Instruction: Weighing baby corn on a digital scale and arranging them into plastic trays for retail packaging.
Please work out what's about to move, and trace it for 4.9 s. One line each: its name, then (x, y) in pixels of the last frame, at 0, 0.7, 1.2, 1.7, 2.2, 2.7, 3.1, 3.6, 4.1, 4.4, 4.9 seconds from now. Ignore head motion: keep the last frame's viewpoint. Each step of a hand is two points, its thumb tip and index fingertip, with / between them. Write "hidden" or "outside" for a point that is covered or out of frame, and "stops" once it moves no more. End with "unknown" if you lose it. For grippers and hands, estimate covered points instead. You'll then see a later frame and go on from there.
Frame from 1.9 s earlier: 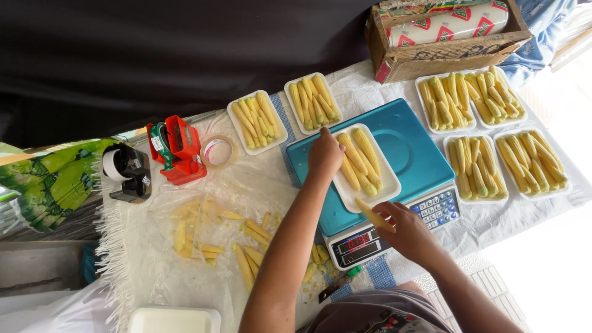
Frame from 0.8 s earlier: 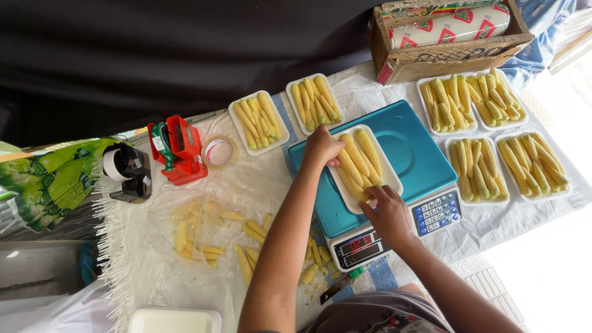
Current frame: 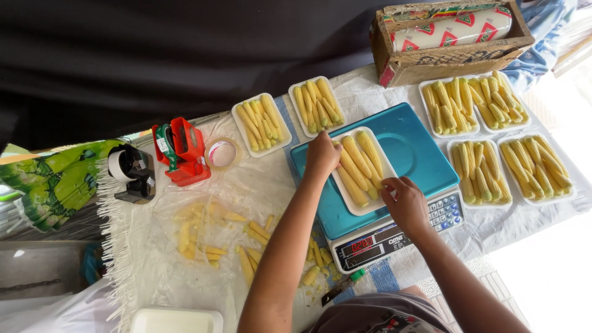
clear plastic bag with corn pieces: (201, 230) (201, 230) (201, 230) (201, 230) (201, 230) (201, 230) (201, 230) (206, 221) (201, 215) (196, 218) (206, 221)
left hand: (341, 145)/(333, 144) (357, 185)/(346, 174) (349, 177)/(339, 170) (253, 303)/(274, 268) (222, 308)/(224, 291) (224, 247)/(194, 230) (255, 259)/(249, 258) (222, 229)/(215, 230) (202, 200)/(186, 194) (207, 196)/(203, 197) (239, 214)/(230, 208)
right hand: (383, 190)/(382, 184) (382, 193)/(382, 183) (390, 177)/(392, 190) outside (275, 314)/(263, 305) (269, 320)/(252, 310) (276, 276)/(278, 268) (278, 277)/(278, 271) (262, 259)/(259, 257) (261, 245)/(257, 244) (261, 234)/(258, 232)

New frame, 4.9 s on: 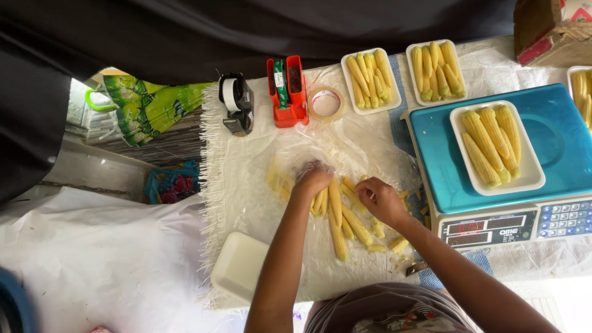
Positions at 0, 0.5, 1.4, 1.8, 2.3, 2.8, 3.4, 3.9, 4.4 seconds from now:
thick baby corn cob: hidden hidden hidden (358, 198) (370, 196) (376, 211) (400, 198) (385, 202) (392, 209)
slender baby corn cob: hidden hidden (360, 200) (390, 194) (416, 188) (403, 212) (423, 204) (423, 198) (426, 192)
tapered baby corn cob: hidden hidden hidden hidden (383, 207) (407, 243) (418, 244) (421, 239) (428, 230)
left hand: (332, 169)/(318, 161) (338, 167)/(323, 163) (334, 202)/(331, 188) (361, 197)/(345, 182) (360, 199)/(352, 198) (375, 200)/(369, 201) (371, 213)/(367, 216) (395, 206)/(388, 197) (401, 217)/(397, 199)
right hand: (359, 192)/(356, 189) (350, 186)/(350, 186) (371, 210)/(363, 202) (380, 212)/(377, 198) (395, 203)/(391, 193) (391, 231)/(393, 227) (404, 220)/(412, 226) (405, 214)/(409, 210) (415, 206)/(413, 205)

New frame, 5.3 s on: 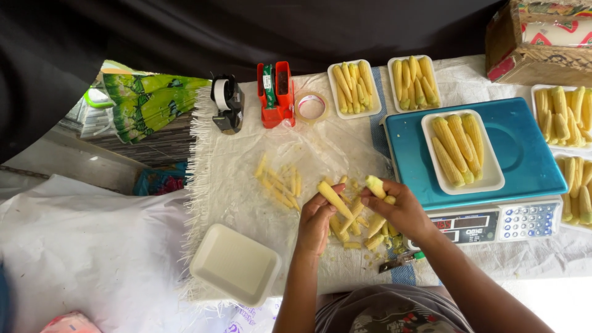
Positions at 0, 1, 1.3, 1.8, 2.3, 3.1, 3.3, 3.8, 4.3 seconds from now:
thick baby corn cob: (335, 200) (291, 218) (341, 240) (416, 234) (458, 166) (486, 133) (486, 136) (516, 159) (473, 113)
slender baby corn cob: (376, 186) (324, 198) (358, 201) (433, 196) (502, 190) (498, 147) (495, 156) (513, 182) (466, 161)
tapered baby corn cob: (378, 221) (351, 247) (379, 252) (466, 242) (531, 233) (546, 168) (543, 183) (548, 213) (532, 213)
left hand: (336, 206)/(342, 184) (319, 213)/(318, 196) (355, 222)/(363, 214) (428, 220)/(435, 205) (463, 164)/(452, 145) (496, 151)/(501, 139) (493, 150)/(498, 141) (516, 176)/(524, 166) (481, 130)/(464, 121)
right hand: (362, 198)/(361, 196) (337, 223)/(334, 221) (366, 218)/(362, 214) (439, 220)/(437, 210) (511, 214)/(505, 200) (514, 156)/(508, 147) (508, 169)/(507, 162) (524, 182)/(515, 181) (529, 206)/(521, 186)

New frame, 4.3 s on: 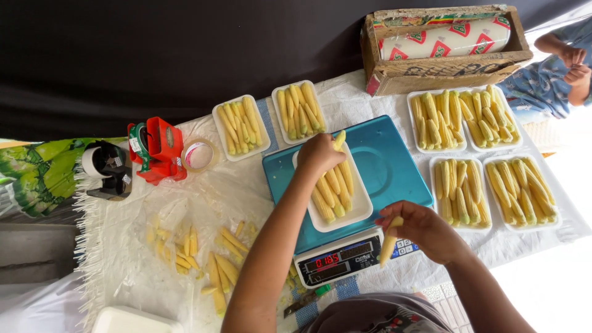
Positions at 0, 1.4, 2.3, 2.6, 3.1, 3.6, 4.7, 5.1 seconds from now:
thick baby corn cob: (339, 141) (332, 129) (329, 136) (332, 139) (332, 149) (322, 135) (327, 140) (330, 143)
tapered baby corn cob: (389, 241) (360, 203) (348, 184) (347, 184) (349, 184) (338, 164) (346, 156) (345, 156)
left hand: (345, 158)/(336, 148) (335, 147)/(327, 137) (334, 148)/(323, 138) (335, 148)/(327, 141) (339, 147)/(330, 135) (327, 122)/(316, 112) (330, 134)/(323, 127) (334, 133)/(327, 125)
right hand: (386, 235)/(379, 214) (366, 222)/(365, 212) (358, 208)/(362, 199) (354, 208)/(362, 201) (355, 210)/(363, 199) (336, 173)/(345, 160) (347, 168)/(353, 157) (348, 167)/(353, 156)

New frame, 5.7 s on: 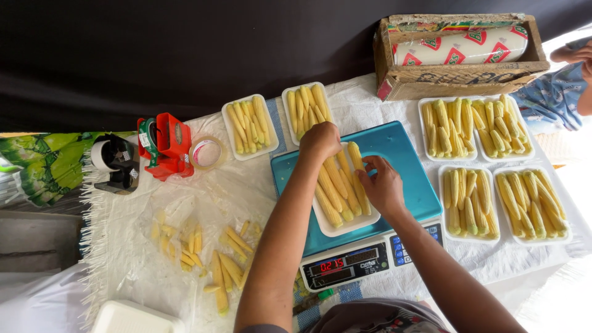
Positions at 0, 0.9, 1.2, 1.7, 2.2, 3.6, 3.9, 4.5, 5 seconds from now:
thick baby corn cob: (341, 159) (340, 152) (344, 159) (347, 161) (346, 163) (361, 144) (339, 141) (302, 285) (351, 287)
tapered baby corn cob: (356, 160) (356, 160) (362, 193) stops
small green-handled knife: (313, 300) (313, 300) (313, 300) (313, 300) (313, 300) (313, 300) (313, 300) (319, 309) (296, 315)
left hand: (340, 144)/(339, 145) (350, 135)/(342, 137) (340, 136)/(333, 137) (353, 139)/(335, 135) (347, 139)/(330, 137) (360, 135)/(359, 120) (328, 127)/(326, 113) (302, 287)/(304, 267) (351, 295)/(346, 280)
right hand: (359, 172)/(364, 161) (361, 176)/(369, 168) (363, 208)/(370, 200) (365, 207)/(370, 200) (366, 206)/(372, 200) (371, 164)/(372, 163) (372, 224)/(366, 225) (336, 311)/(317, 298) (353, 285)/(350, 276)

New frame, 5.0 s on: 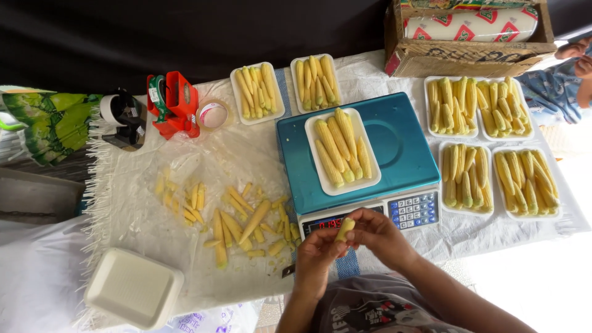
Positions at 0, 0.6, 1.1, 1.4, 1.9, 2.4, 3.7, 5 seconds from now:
thick baby corn cob: (345, 230) (355, 116) (355, 127) stops
left hand: (344, 244)/(340, 233) (349, 230)/(352, 234) (347, 219)/(349, 220) (345, 218)/(347, 220) (343, 218)/(346, 219) (341, 222)/(343, 224) (268, 235)/(268, 252) (222, 258)/(219, 245)
right hand: (346, 235)/(344, 227) (351, 103)/(355, 97) (352, 116)/(355, 109) (356, 116)/(354, 112) (364, 148)/(372, 151) (362, 153)/(368, 156) (354, 197)/(350, 210) (261, 226)/(243, 213)

